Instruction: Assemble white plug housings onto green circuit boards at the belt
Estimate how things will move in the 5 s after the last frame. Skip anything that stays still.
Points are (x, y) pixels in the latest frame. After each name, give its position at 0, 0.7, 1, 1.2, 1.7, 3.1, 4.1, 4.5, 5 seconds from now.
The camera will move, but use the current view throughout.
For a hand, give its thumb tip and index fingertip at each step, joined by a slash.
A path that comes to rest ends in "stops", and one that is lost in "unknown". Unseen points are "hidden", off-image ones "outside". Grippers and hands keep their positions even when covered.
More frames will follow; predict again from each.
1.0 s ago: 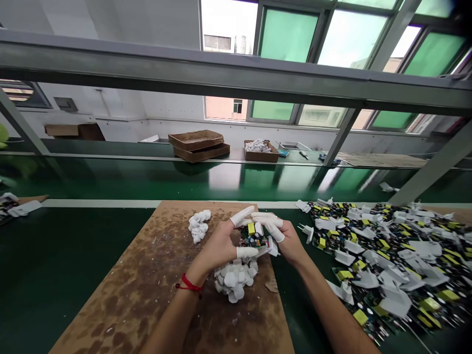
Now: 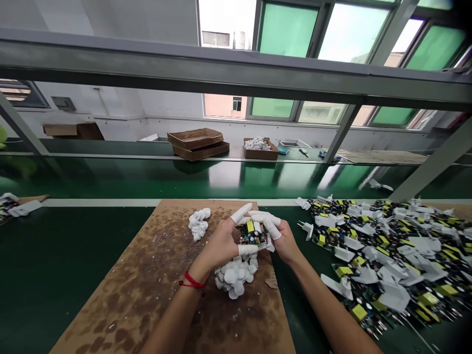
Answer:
green circuit board with white plug: (254, 235) (263, 257) (262, 258) (262, 260) (253, 232) (239, 195) stops
green circuit board with white plug: hidden hidden hidden hidden hidden hidden (253, 230) (246, 231) (225, 212)
left hand: (259, 250)/(251, 203) (260, 276)/(262, 211) (260, 278)/(263, 214) (261, 282)/(266, 216) (244, 239)/(245, 202) (211, 206)/(215, 194) (240, 217)/(246, 214) (250, 231)/(253, 224) (218, 210)/(227, 206)
right hand: (261, 221)/(251, 223) (269, 245)/(263, 242) (273, 247)/(261, 239) (269, 245)/(263, 247) (273, 215)/(256, 217) (296, 220)/(298, 213) (290, 213)/(273, 210) (278, 216)/(263, 204) (253, 235)/(246, 228)

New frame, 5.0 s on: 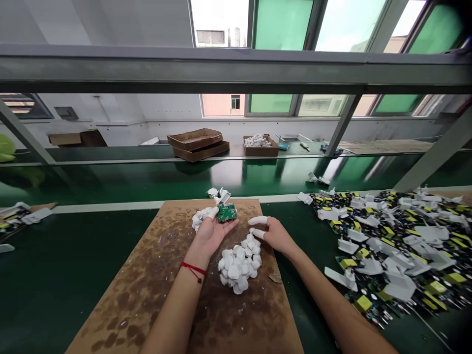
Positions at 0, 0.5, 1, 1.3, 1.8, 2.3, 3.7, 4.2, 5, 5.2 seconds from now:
green circuit board with white plug: (226, 210) (230, 211) (241, 220) (238, 218) (238, 219) (242, 223) (245, 222) (246, 222) (250, 228) (251, 230)
small white round pad: (251, 237) (251, 232) (250, 224) (246, 224) (247, 225) hidden hidden hidden hidden hidden
left hand: (219, 208)/(228, 204) (227, 208)/(231, 204) (250, 233)/(247, 207) (248, 232)/(244, 206) (249, 234)/(245, 205) (252, 244)/(252, 209) (260, 229)/(262, 218) (257, 225)/(263, 216) (251, 218)/(259, 229) (253, 220)/(262, 232)
right hand: (255, 231)/(248, 225) (259, 223)/(252, 219) (253, 224)/(247, 218) (252, 227)/(244, 221) (249, 225)/(247, 210) (249, 230)/(242, 205) (250, 228)/(252, 209) (250, 227)/(249, 213) (242, 235)/(238, 218) (245, 230)/(241, 223)

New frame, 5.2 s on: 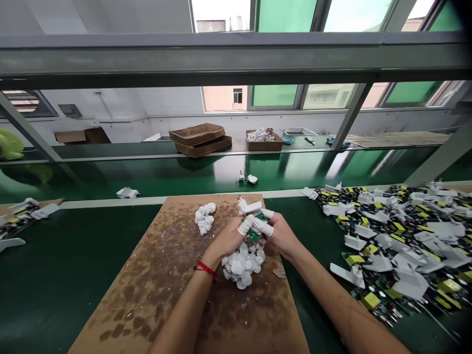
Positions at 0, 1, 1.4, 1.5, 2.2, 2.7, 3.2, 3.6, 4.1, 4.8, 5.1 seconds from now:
small white round pad: hidden hidden (254, 217) (256, 218) (255, 217) (254, 222) (253, 223) (256, 226) (257, 226) (262, 218) (262, 219)
left hand: (256, 216)/(265, 227) (267, 236)/(268, 229) (261, 219)/(269, 231) (260, 219)/(265, 229) (256, 215)/(257, 230) (254, 215)/(254, 232) (252, 213)/(255, 230) (259, 217)/(264, 231) (259, 216)/(263, 231) (268, 229)/(270, 224) (269, 232)/(272, 224)
right hand: (248, 226)/(244, 218) (253, 219)/(244, 215) (254, 218)/(244, 216) (249, 225)/(244, 214) (253, 220)/(243, 207) (252, 219)/(243, 207) (254, 220)/(243, 210) (253, 218)/(244, 211) (256, 215)/(244, 216) (263, 207)/(257, 218) (262, 208)/(252, 205)

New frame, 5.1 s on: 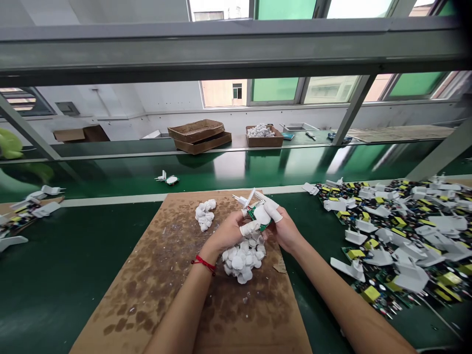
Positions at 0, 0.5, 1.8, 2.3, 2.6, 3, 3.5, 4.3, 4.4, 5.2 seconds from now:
green circuit board with white plug: (257, 214) (252, 212) (246, 206) (246, 206) (246, 206) (247, 206) (247, 207) (244, 205) (244, 205) (236, 202)
left hand: (269, 227)/(272, 220) (265, 226)/(263, 206) (257, 219)/(250, 204) (257, 219)/(252, 205) (256, 220)/(252, 205) (256, 219)/(252, 206) (257, 220)/(253, 207) (260, 216)/(255, 205) (259, 215)/(255, 205) (253, 208)/(247, 204)
right hand: (262, 204)/(252, 201) (257, 206)/(250, 207) (251, 214)/(247, 220) (252, 216)/(252, 226) (252, 216)/(253, 226) (252, 217)/(253, 227) (252, 218)/(253, 227) (251, 214)/(250, 223) (251, 213)/(249, 222) (252, 215)/(245, 215)

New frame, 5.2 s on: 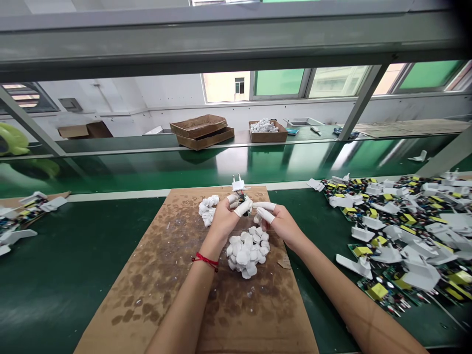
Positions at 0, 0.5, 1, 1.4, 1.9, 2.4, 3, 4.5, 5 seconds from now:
green circuit board with white plug: (240, 198) (241, 198) (238, 197) (231, 194) (228, 194) (233, 196) (235, 198) stops
left hand: (258, 203)/(251, 199) (258, 204)/(252, 202) (247, 205)/(239, 191) (246, 201)/(234, 192) (246, 199)/(236, 196) (246, 201)/(241, 198) (245, 201)/(243, 200) (250, 202)/(244, 199) (250, 204)/(244, 199)
right hand: (255, 211)/(249, 210) (257, 216)/(255, 222) (254, 227)/(262, 232) (258, 231)/(264, 236) (258, 230)/(263, 230) (257, 229)/(263, 231) (256, 227)/(264, 231) (259, 221)/(256, 224) (262, 223)/(262, 223)

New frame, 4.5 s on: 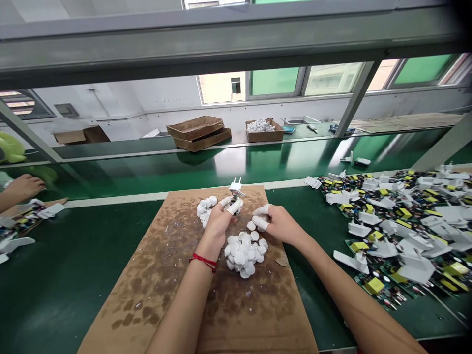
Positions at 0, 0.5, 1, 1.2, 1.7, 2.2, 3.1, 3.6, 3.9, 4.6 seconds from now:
green circuit board with white plug: (235, 199) (235, 198) (232, 201) (238, 198) (252, 213) (254, 215) (265, 241) stops
small white round pad: hidden (259, 214) (260, 208) (267, 200) (271, 196) (268, 205) (268, 230) stops
left hand: (247, 202)/(241, 199) (247, 204)/(241, 200) (234, 193)/(236, 201) (249, 205)/(244, 198) (255, 225)/(248, 189) (259, 230)/(251, 189) (264, 258)/(267, 197) (260, 260)/(265, 191) (259, 267)/(265, 192) (258, 262)/(265, 195)
right hand: (257, 221)/(254, 224) (260, 222)/(260, 222) (269, 220)/(256, 211) (265, 203)/(265, 193) (276, 201)/(274, 189) (268, 211)/(265, 199) (266, 231)/(258, 225) (272, 238)/(256, 225) (273, 243)/(268, 234) (272, 241)/(262, 231)

